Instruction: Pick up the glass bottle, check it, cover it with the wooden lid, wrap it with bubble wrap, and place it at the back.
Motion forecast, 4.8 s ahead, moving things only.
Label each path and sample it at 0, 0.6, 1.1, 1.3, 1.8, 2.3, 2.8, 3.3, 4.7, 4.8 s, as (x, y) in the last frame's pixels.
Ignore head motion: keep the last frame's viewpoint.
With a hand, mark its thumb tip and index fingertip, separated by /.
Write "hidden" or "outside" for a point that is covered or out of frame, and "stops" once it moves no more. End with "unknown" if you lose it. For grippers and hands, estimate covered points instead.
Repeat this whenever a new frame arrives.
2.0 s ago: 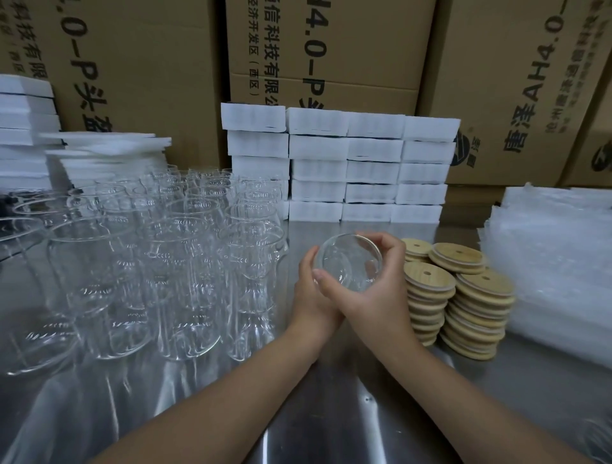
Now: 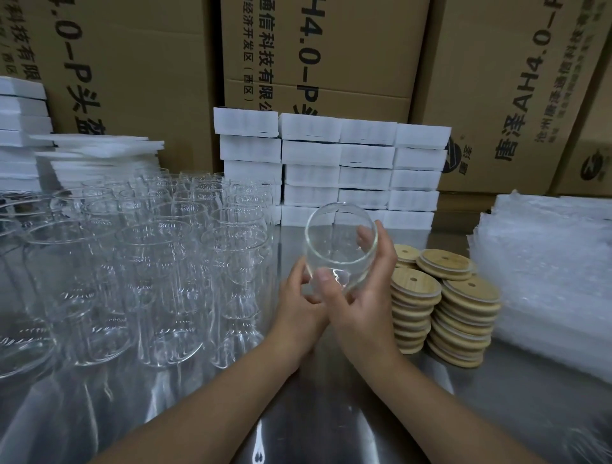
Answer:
clear glass jar: (339, 249) (328, 247) (325, 269) (331, 271) (333, 268) (345, 274) (345, 273) (342, 274) (352, 257) (353, 257)
left hand: (354, 289)/(332, 252) (338, 254)/(336, 268) (303, 252)/(363, 291) (304, 253)/(368, 285) (304, 250)/(363, 275) (307, 252)/(374, 283) (310, 256)/(373, 291) (310, 261)/(369, 295) (334, 270)/(352, 273) (337, 266)/(352, 270)
right hand: (318, 268)/(370, 218) (359, 256)/(343, 244) (353, 258)/(333, 255) (328, 265)/(336, 244) (297, 287)/(332, 230) (324, 258)/(343, 235) (341, 246)/(344, 236) (377, 247)/(351, 236) (359, 238)/(385, 207) (360, 237)/(385, 207)

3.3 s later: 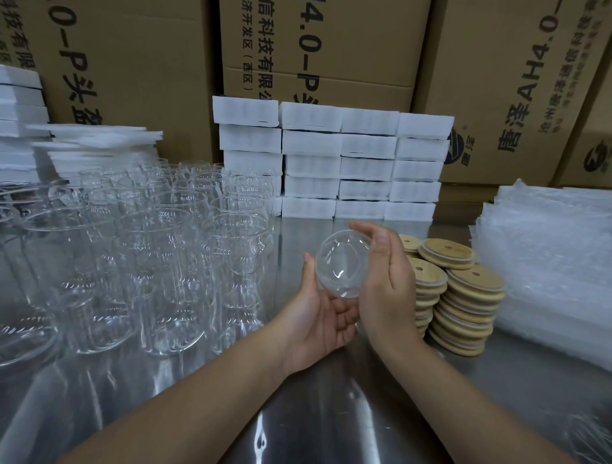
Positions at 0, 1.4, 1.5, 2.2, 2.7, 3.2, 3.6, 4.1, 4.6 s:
clear glass jar: (344, 263) (354, 246) (355, 246) (370, 240) (367, 238) (361, 236) (361, 239) (354, 241) (341, 241)
left hand: (311, 251)/(371, 284) (336, 258)/(354, 262) (339, 255)/(354, 259) (365, 274)/(337, 243) (343, 254)/(344, 245) (310, 241)/(344, 242) (311, 253)/(338, 253) (345, 257)/(342, 250) (323, 256)/(341, 249)
right hand: (380, 234)/(354, 224) (362, 226)/(388, 195) (362, 226)/(388, 195) (378, 229)/(415, 200) (375, 225)/(410, 201) (364, 231)/(406, 198) (343, 237)/(404, 195) (338, 238)/(388, 198) (331, 242)/(372, 200)

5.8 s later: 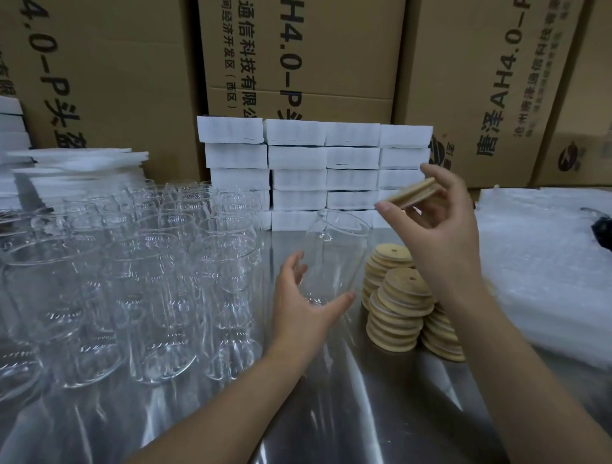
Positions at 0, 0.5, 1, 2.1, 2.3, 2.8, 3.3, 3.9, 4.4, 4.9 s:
clear glass jar: (334, 258) (340, 259) (333, 262) (339, 255) (346, 257) (328, 248) (343, 246) (336, 247) (323, 243) (318, 244)
round wooden lid: (411, 195) (364, 215) (353, 225) (353, 210) (361, 213) (330, 192) (355, 194) (346, 195) (328, 189) (323, 188)
bubble wrap pouch: (543, 249) (543, 249) (543, 249) (543, 249) (522, 255) (399, 260) (333, 291) (338, 325) (335, 331) (335, 337)
left hand: (355, 295)/(305, 248) (361, 303)/(318, 247) (357, 301)/(311, 243) (365, 299)/(311, 234) (370, 302)/(315, 233) (365, 291)/(293, 222) (373, 292)/(305, 218) (367, 291)/(298, 222) (358, 283)/(287, 221) (355, 278)/(285, 220)
right hand: (381, 203)/(417, 168) (364, 227)/(363, 198) (348, 234)/(350, 203) (511, 233)/(516, 231) (508, 256)/(516, 252) (381, 208)/(371, 199) (333, 254)/(314, 262) (343, 242)/(329, 236) (331, 352)/(340, 353) (319, 342)/(328, 343)

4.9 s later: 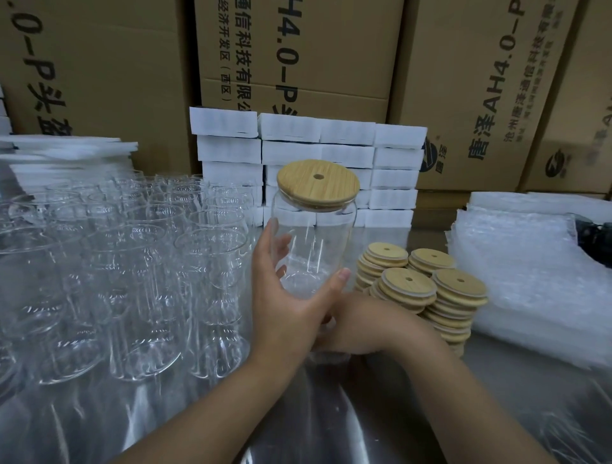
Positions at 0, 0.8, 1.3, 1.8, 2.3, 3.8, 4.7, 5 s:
clear glass jar: (312, 239) (314, 244) (339, 265) (324, 257) (322, 252) (348, 247) (383, 206) (393, 201)
round wooden lid: (318, 182) (313, 180) (335, 183) (314, 179) (297, 166) (351, 167) (436, 146) (450, 140)
bubble wrap pouch: (327, 335) (363, 271) (331, 267) (335, 264) (324, 265) (323, 260) (337, 240) (347, 241)
left hand: (349, 275)/(278, 214) (356, 282)/(296, 219) (359, 298)/(335, 239) (344, 277)/(316, 231) (360, 284)/(324, 228) (307, 246)/(313, 217) (281, 242)/(338, 258) (283, 242)/(329, 252)
right hand: (310, 339)/(319, 340) (360, 229)/(385, 198) (333, 230)/(337, 241) (369, 230)/(353, 223) (325, 276)/(317, 219) (331, 254)/(338, 219) (380, 195)/(371, 198) (373, 193)/(404, 181)

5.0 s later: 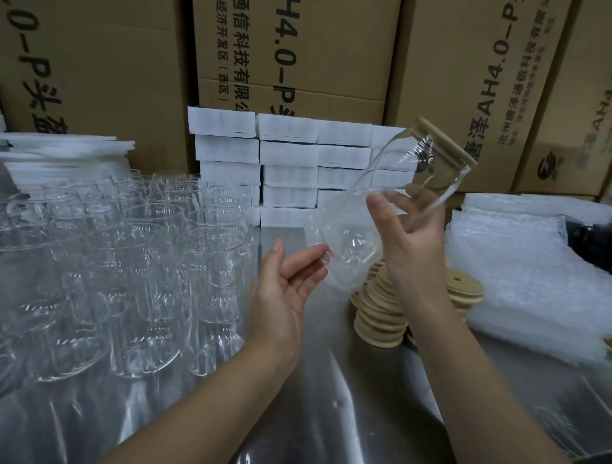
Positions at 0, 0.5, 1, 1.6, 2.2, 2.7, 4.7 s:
clear glass jar: (390, 201) (376, 211) (334, 240) (339, 261) (328, 236) (336, 201) (326, 203)
round wooden lid: (446, 143) (403, 146) (344, 182) (331, 200) (330, 186) (340, 175) hidden
bubble wrap pouch: (346, 239) (338, 255) (329, 275) (341, 277) (324, 227) (334, 200) (324, 197)
clear glass jar: (217, 302) (217, 302) (217, 302) (217, 302) (217, 302) (217, 302) (312, 220)
left hand: (282, 241)/(327, 250) (339, 264)/(331, 217) (366, 286)/(296, 214) (373, 297)/(305, 219) (352, 277)/(269, 224) (349, 308)/(323, 258) (351, 314)/(344, 296)
right hand: (371, 193)/(400, 182) (342, 213)/(389, 189) (322, 254)/(334, 221) (330, 260)/(363, 175) (304, 216)/(328, 165) (323, 188)/(346, 182) (320, 205)/(347, 197)

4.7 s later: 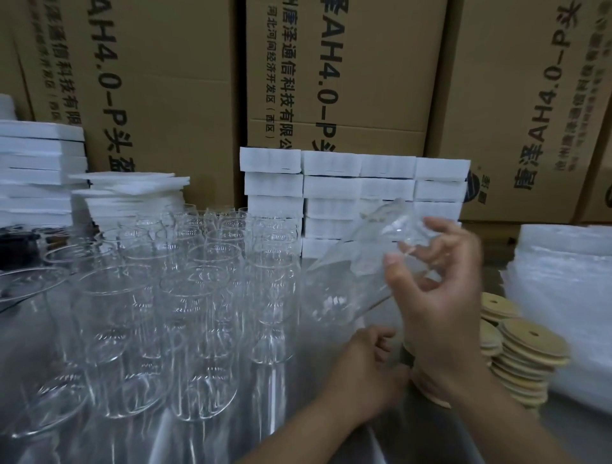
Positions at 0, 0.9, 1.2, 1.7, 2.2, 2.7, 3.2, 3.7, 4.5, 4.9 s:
clear glass jar: (368, 265) (360, 292) (355, 291) (375, 296) (376, 294) (361, 298) (356, 306) (360, 306) (360, 305) (354, 300)
left hand: (406, 364)/(396, 342) (388, 348)/(323, 287) (389, 337)/(350, 285) (376, 325)/(332, 298) (345, 309)/(361, 320) (330, 296)/(355, 301) (329, 295)/(361, 313) (351, 304)/(360, 306) (342, 300)/(341, 290) (336, 297)/(346, 293)
right hand: (387, 259)/(414, 249) (362, 290)/(381, 255) (384, 277)/(377, 253) (421, 277)/(399, 248) (404, 282)/(402, 260) (365, 291)/(385, 264) (394, 278)/(373, 272) (389, 270)/(371, 268) (341, 288)/(368, 274) (325, 312)/(362, 261)

